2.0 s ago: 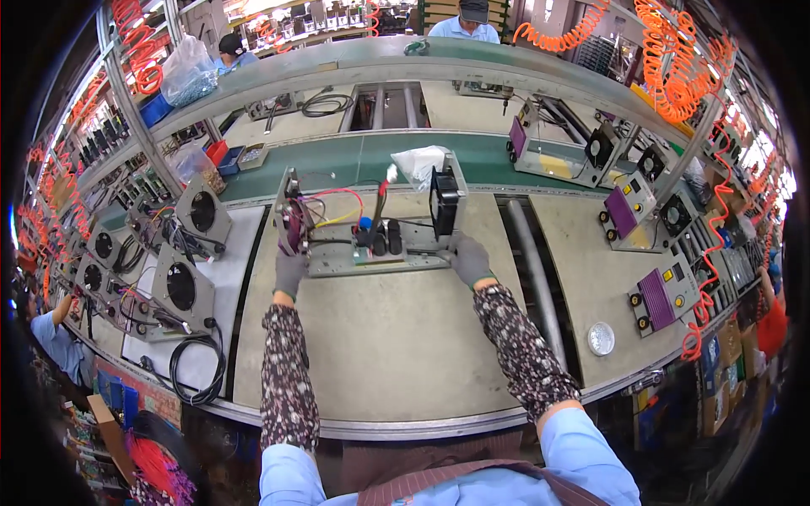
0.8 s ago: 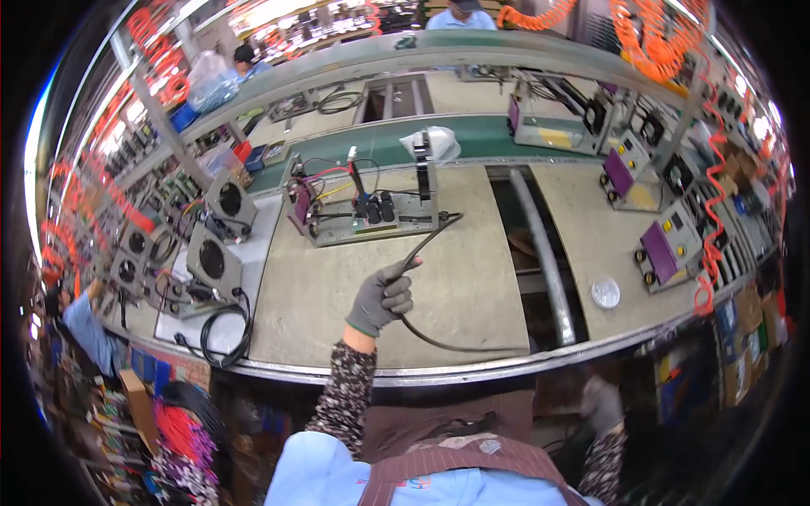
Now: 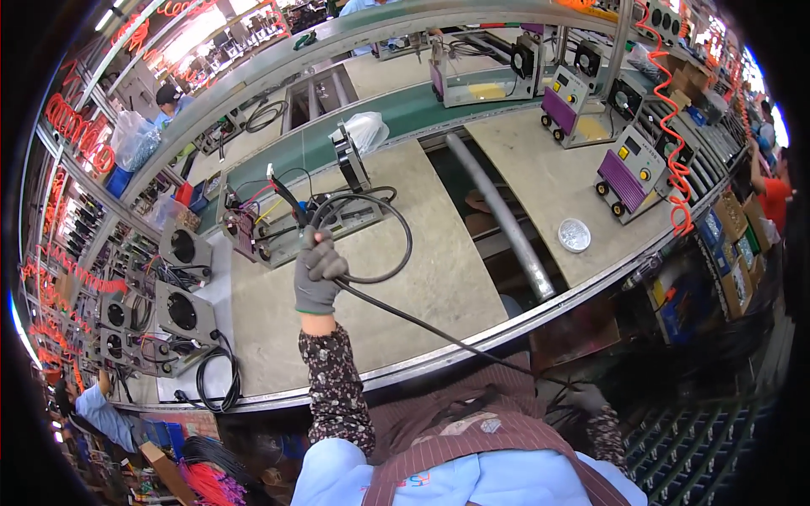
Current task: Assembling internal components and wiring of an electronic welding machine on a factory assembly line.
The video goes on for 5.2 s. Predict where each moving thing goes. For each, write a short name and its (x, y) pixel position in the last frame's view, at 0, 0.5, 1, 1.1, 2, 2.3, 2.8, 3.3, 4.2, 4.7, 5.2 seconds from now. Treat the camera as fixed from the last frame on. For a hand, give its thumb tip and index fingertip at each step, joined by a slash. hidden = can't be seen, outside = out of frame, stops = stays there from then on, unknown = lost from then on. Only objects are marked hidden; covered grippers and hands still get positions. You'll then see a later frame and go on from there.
black power cord with plug: (361, 253) (442, 267) (405, 259) (371, 247) (411, 270) (402, 256) (421, 249) (420, 257) (403, 292) (390, 283) (389, 285)
left hand: (308, 229)/(317, 237) (388, 240)/(439, 254) (342, 225)/(347, 233) (308, 214)/(312, 222) (379, 241)/(392, 243) (352, 221)/(362, 227) (349, 224)/(358, 232) (349, 251)/(357, 258) (365, 278)/(374, 284) (357, 285)/(361, 288) (362, 293)/(373, 296)
right hand: (565, 391)/(566, 387) (456, 273)/(457, 246) (502, 360)/(504, 356) (545, 366)/(547, 365) (427, 344)/(424, 321) (483, 364)/(481, 354) (457, 350)/(456, 341) (469, 325)/(465, 318) (425, 281)/(436, 257) (416, 227)/(426, 226) (361, 149)/(364, 146)

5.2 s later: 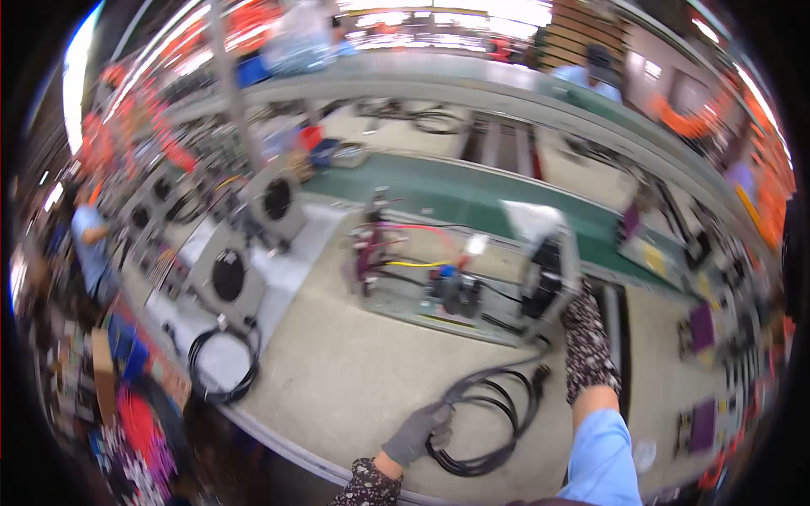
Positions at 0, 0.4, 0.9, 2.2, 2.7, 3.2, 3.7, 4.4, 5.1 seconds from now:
black power cord with plug: (481, 420) (481, 420) (491, 430) (516, 439) (529, 450) (523, 446) (510, 460) (518, 461) (508, 469)
left hand: (446, 407)/(452, 415) (460, 404)/(464, 414) (453, 406)/(459, 415) (477, 416)/(451, 389) (484, 422)/(485, 400) (486, 422)/(488, 403) (508, 426)/(502, 400) (519, 414)/(517, 396) (505, 418)/(513, 419)
right hand: (518, 232)/(521, 230) (453, 218)/(453, 213) (586, 241)/(584, 237) (508, 425)/(506, 416) (500, 436)/(506, 423) (499, 430)/(502, 418) (517, 422)/(517, 416) (524, 419)/(523, 413) (520, 422)/(515, 422)

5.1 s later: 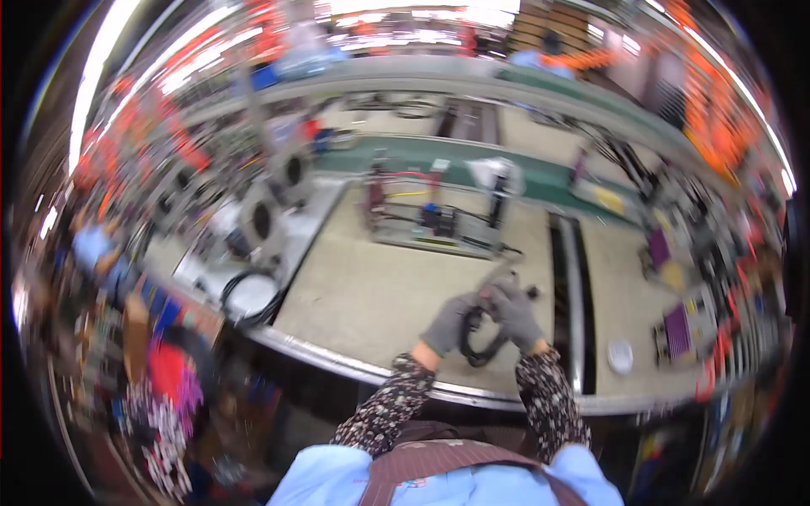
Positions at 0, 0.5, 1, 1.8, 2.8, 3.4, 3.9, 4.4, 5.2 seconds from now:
black power cord with plug: (483, 329) (475, 308) (426, 287) (410, 258) (379, 249) stops
small round dish of screws: (620, 357) (620, 357) (620, 357) (620, 357) (620, 357) (620, 357) (620, 357) (620, 357) (593, 355)
beige pallet board: (626, 297) (626, 297) (626, 297) (626, 297) (626, 297) (634, 309) (602, 298) (608, 293) (619, 304)
left hand: (478, 298)/(486, 300) (477, 297)/(480, 289) (404, 259)/(409, 264) (389, 227)/(377, 209) (432, 327)/(413, 295) (447, 326)/(427, 294) (404, 323)/(389, 297) (561, 382)/(575, 335) (584, 370)/(591, 333)
right hand: (487, 293)/(484, 295) (477, 316)/(473, 307) (658, 325)/(673, 336) (682, 349)/(694, 345) (664, 346)/(672, 342) (655, 398)/(658, 402) (622, 377)/(624, 382) (619, 369)/(640, 371) (602, 368)/(625, 372)

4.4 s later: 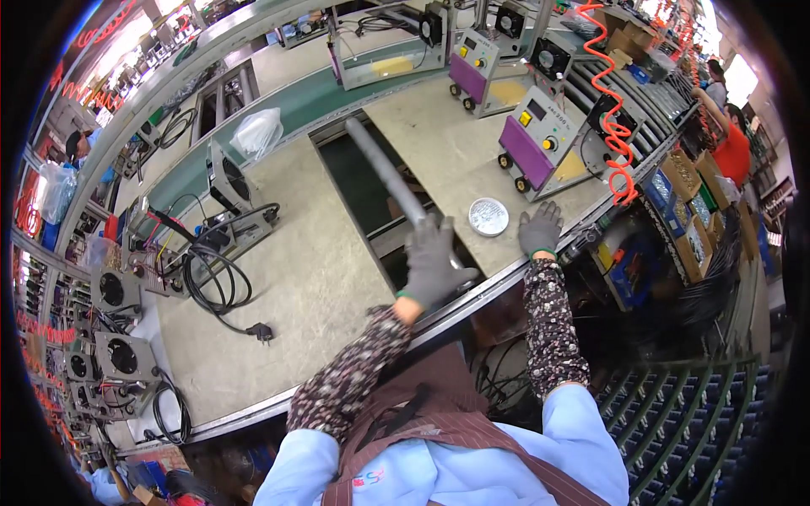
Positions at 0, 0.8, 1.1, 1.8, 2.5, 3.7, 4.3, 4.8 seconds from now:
welding machine chassis with yellow pad: (563, 145) (563, 145) (563, 145) (541, 166) (549, 145) (445, 230) (411, 248) (406, 257)
small round dish of screws: (489, 216) (472, 228) (462, 234) (463, 234) (476, 225) (245, 356) hidden hidden
beige pallet board: (456, 152) (446, 170) (480, 165) stops
left hand: (469, 272)/(445, 217) (485, 242)/(464, 202) (480, 253)/(456, 209) (484, 248)/(460, 209) (487, 247)/(458, 206) (264, 368)/(221, 347) (324, 290)/(296, 276) (320, 293)/(300, 286)
right hand: (525, 215)/(548, 202) (505, 226)/(533, 213) (571, 179)/(582, 177) (620, 142)/(630, 133) (578, 169)/(595, 176) (528, 215)/(528, 209) (497, 257)/(507, 231) (619, 340)/(620, 337)

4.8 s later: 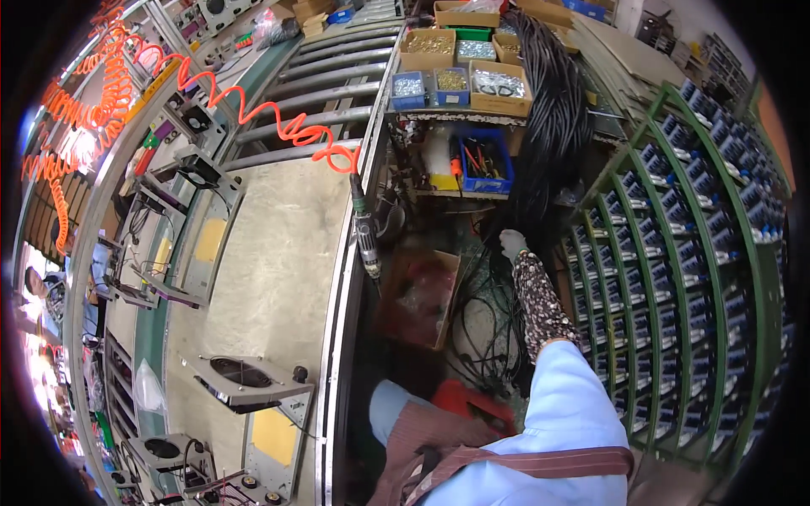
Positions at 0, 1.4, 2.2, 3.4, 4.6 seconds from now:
welding machine chassis with yellow pad: (270, 428) (270, 428) (270, 428) (266, 445) (267, 451)
black power cord with colored wire ends: (516, 247) (486, 362) (467, 458) (625, 129) (310, 346)
left hand: outside (477, 396)/(474, 391) (439, 481)/(460, 460) (328, 447)/(305, 435) (288, 417)/(278, 411)
right hand: (496, 240)/(495, 235) (535, 304)/(488, 306) (512, 270)/(491, 267) (583, 55)/(556, 16) (304, 347)/(308, 344)

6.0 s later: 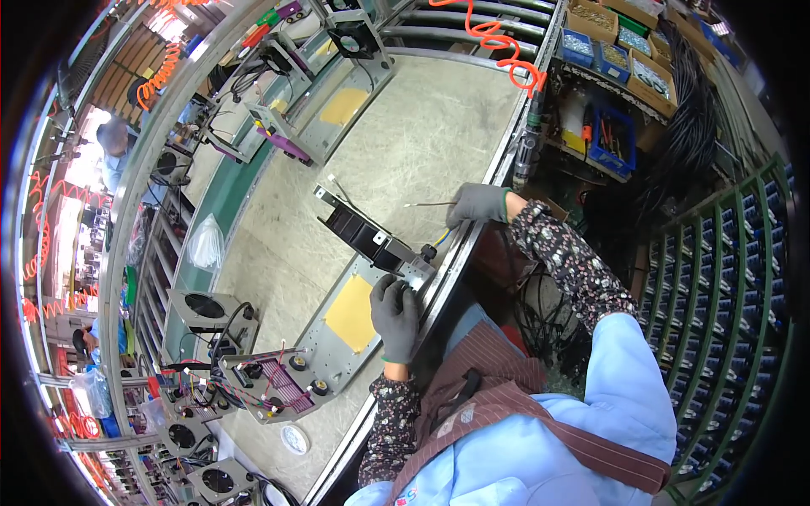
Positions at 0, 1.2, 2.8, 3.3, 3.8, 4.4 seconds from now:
black power cord with colored wire ends: (449, 230) (447, 240) (493, 207) (406, 283) (311, 412) (320, 397)
left hand: (407, 291)/(402, 283) (411, 277)/(411, 272) (406, 263)/(404, 267) (331, 406)/(338, 408) (278, 490)/(288, 489) (256, 446)/(257, 445)
right hand: (452, 221)/(454, 219) (457, 219)/(449, 223) (655, 194)/(650, 197) (526, 171)/(525, 181) (346, 278)/(328, 268) (265, 447)/(265, 443)

